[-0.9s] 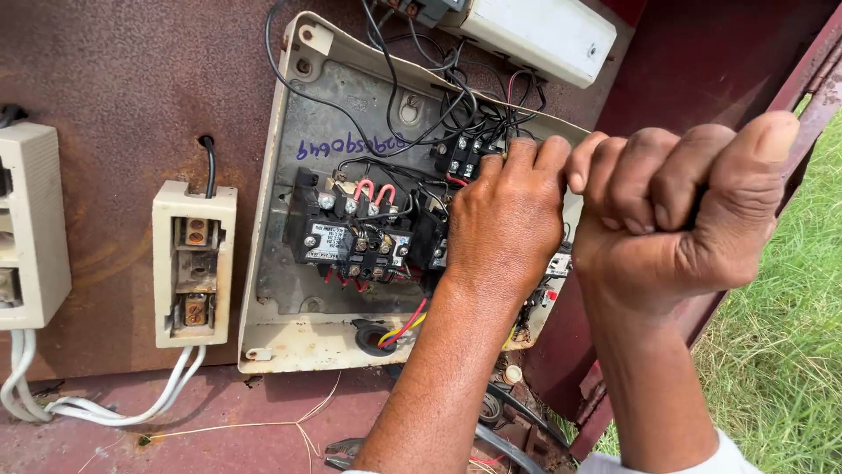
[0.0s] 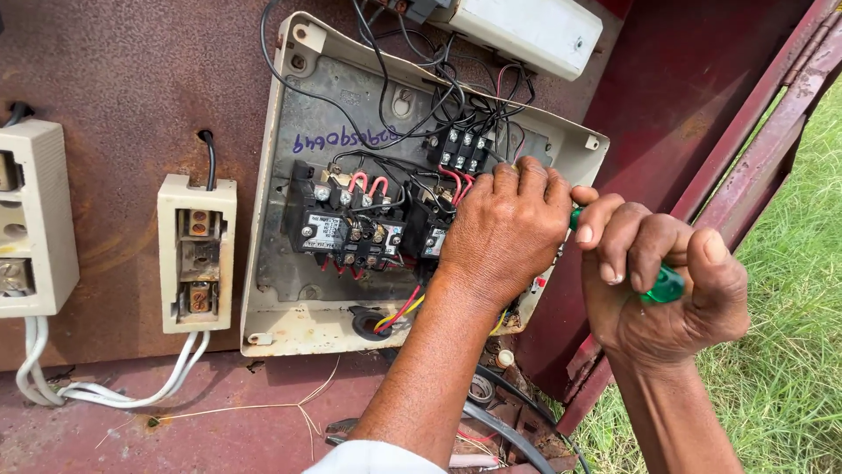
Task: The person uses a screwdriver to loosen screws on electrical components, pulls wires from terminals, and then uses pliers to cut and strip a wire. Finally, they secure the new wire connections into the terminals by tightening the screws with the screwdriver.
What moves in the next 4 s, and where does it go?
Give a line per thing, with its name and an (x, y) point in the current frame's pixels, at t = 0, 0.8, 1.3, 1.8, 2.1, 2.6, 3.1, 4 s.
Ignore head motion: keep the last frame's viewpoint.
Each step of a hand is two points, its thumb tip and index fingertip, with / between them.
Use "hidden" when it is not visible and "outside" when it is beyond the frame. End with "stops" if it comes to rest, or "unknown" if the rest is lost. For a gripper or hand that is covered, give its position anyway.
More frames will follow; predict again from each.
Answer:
green-handled screwdriver: (657, 282) (662, 273) (661, 274) (654, 264) hidden hidden hidden (620, 217)
left hand: (550, 198)/(540, 174) (540, 200)/(534, 164) (539, 200)/(536, 164) (546, 189)/(539, 171) (542, 175)/(539, 168) (542, 169)/(536, 155) (536, 167)/(534, 157) (534, 187)/(534, 175)
right hand: (716, 244)/(636, 297) (685, 237)/(647, 284) (682, 237)/(644, 284) (659, 208)/(630, 265) (745, 157)/(658, 242) (713, 145)/(647, 220) (768, 102)/(654, 194) (729, 177)/(661, 228)

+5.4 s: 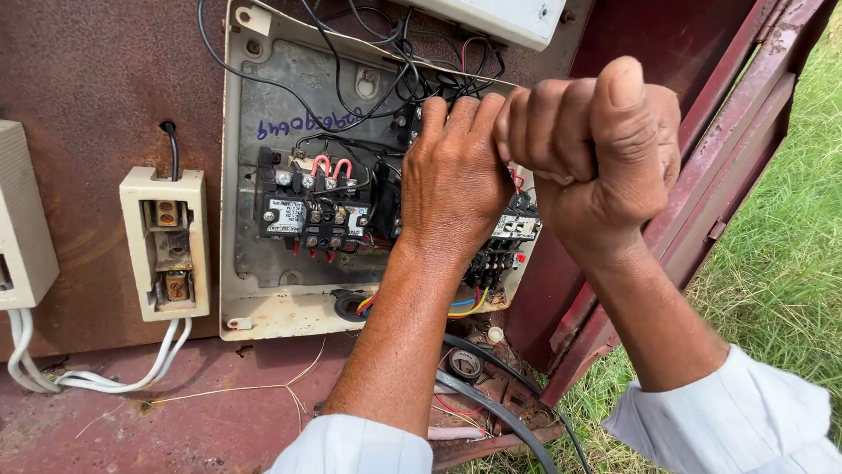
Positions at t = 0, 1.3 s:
left hand: (499, 134)/(501, 107) (478, 181)/(485, 124)
right hand: (626, 87)/(582, 181) (583, 114)/(549, 161)

